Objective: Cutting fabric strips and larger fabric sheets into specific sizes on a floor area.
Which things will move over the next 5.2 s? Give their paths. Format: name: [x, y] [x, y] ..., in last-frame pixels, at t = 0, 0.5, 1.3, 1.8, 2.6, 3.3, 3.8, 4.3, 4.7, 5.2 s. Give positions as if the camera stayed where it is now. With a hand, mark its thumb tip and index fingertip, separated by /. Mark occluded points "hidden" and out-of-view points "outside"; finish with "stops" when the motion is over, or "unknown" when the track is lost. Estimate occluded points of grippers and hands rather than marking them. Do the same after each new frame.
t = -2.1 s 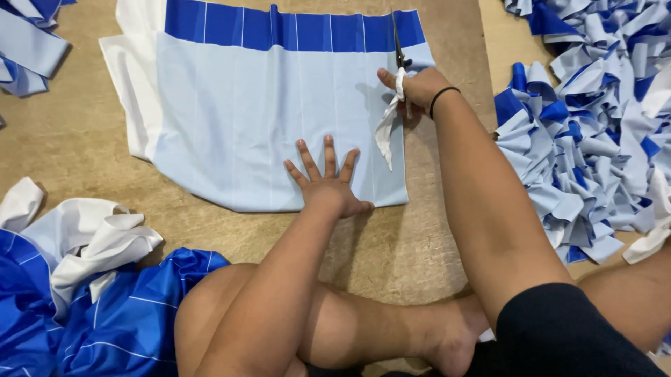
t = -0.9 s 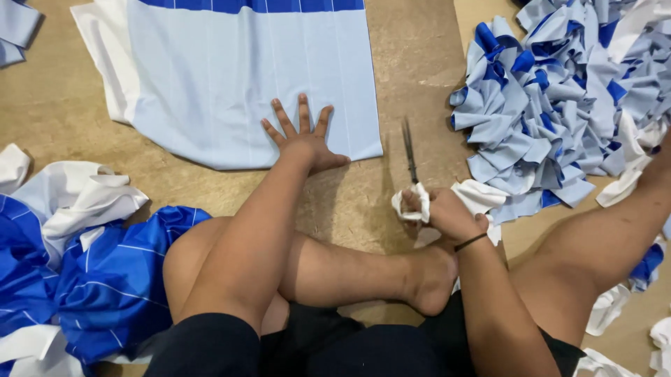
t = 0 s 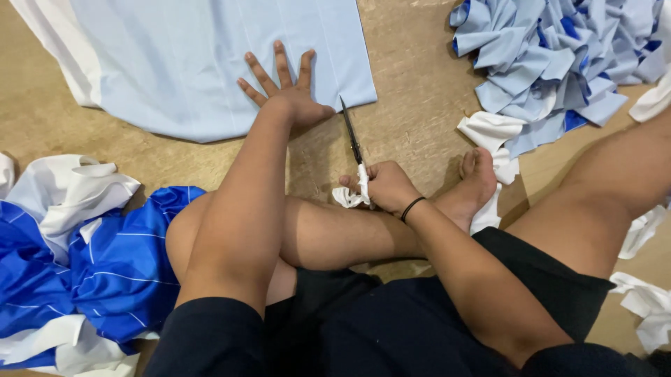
scissors with white cloth-wrapped handle: [359, 161] [352, 138] [339, 113] [338, 94] [327, 66] [323, 38] [318, 7] outside outside outside
left hand: [336, 117]/[310, 53] [334, 112]/[305, 50] [330, 126]/[303, 62] [328, 122]/[306, 61] [322, 126]/[301, 62] [332, 134]/[306, 72] [334, 137]/[310, 77] [337, 135]/[313, 75] [339, 137]/[318, 77] [349, 137]/[323, 79]
right hand: [342, 179]/[355, 194] [335, 154]/[358, 173] [320, 131]/[347, 154] [318, 113]/[337, 132] [307, 82]/[336, 104] [300, 52]/[330, 77] [296, 25]/[327, 53] [297, 8]/[325, 32] outside/[322, 16] [339, 7]/[362, 32]

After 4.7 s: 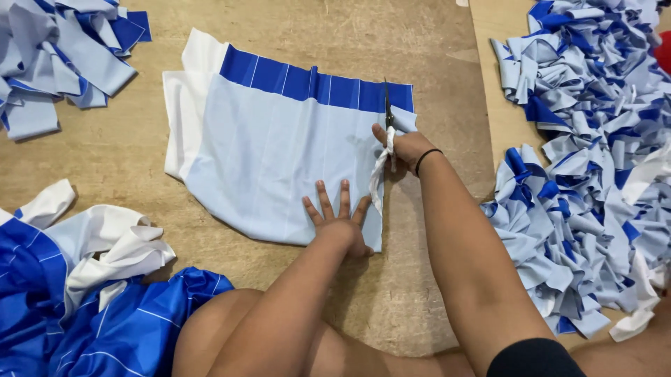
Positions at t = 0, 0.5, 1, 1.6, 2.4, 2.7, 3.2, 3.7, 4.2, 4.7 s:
scissors with white cloth-wrapped handle: [389, 121] [421, 142] [491, 236] [473, 249] [455, 237] stops
cut blue fabric strip: [404, 115] [449, 135] [533, 235] [501, 230] [494, 219] [494, 219] [494, 219] [490, 208] hidden hidden
pile of blue fabric strips: [587, 168] [587, 168] [587, 168] [587, 168] [602, 209] [594, 186] [585, 169] [589, 171] [596, 181] [591, 164]
left hand: [373, 254]/[367, 194] [381, 257]/[371, 197] [364, 260]/[356, 182] [353, 250]/[347, 177] [452, 285]/[447, 236] [447, 283]/[442, 238] [444, 283]/[438, 238] [438, 280]/[432, 238] [440, 282]/[436, 240] [437, 278]/[429, 236]
right hand: [371, 127]/[386, 149] [402, 148]/[412, 170] [483, 237]/[489, 254] [469, 272]/[475, 273] [497, 244]/[543, 241] [523, 218]/[562, 221] [521, 188]/[568, 177] [461, 220]/[486, 216] [539, 166]/[594, 153] [561, 153]/[606, 142]

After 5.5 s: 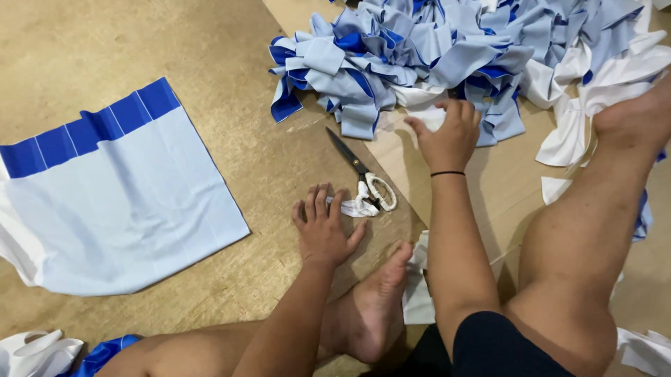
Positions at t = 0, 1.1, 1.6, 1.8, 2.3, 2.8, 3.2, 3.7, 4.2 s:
pile of blue fabric strips: [430, 47] [430, 47] [430, 47] [430, 47] [430, 47] [450, 2] [468, 9] outside outside
white fabric scrap: [425, 110] [455, 176] [576, 148] [581, 135] [540, 80] [548, 89] stops
left hand: [363, 224]/[340, 191] [370, 220]/[351, 190] [368, 220]/[351, 190] [373, 225]/[354, 195] [372, 234]/[352, 202] [376, 239]/[356, 206] [371, 235]/[349, 202] [368, 234]/[348, 200] [367, 227]/[347, 195]
right hand: [406, 119]/[438, 106] [446, 162]/[460, 146] [530, 98]/[571, 92] [529, 83]/[577, 77] [512, 52]/[544, 49] [413, 63]/[469, 25] [363, 61]/[431, 26] [350, 38]/outside [355, 71]/[403, 28]

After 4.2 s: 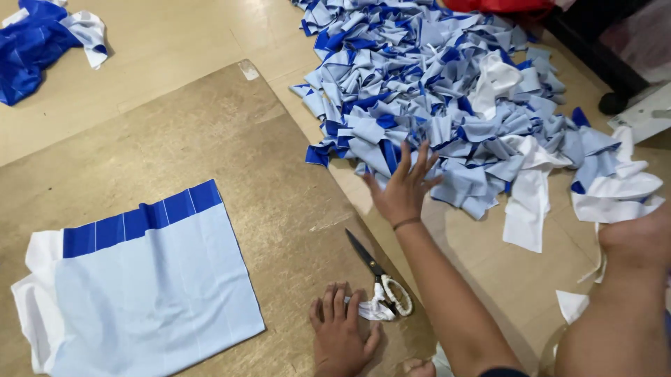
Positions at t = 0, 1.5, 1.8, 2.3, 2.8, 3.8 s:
light blue fabric sheet with dark blue band: [142, 285] [152, 283] [138, 284] outside hidden hidden
left hand: [377, 324]/[356, 290] [256, 289]/[266, 303] [221, 295]/[245, 293] outside unknown
right hand: [363, 178]/[401, 148] [259, 305]/[282, 299] [255, 299]/[264, 295] outside outside unknown

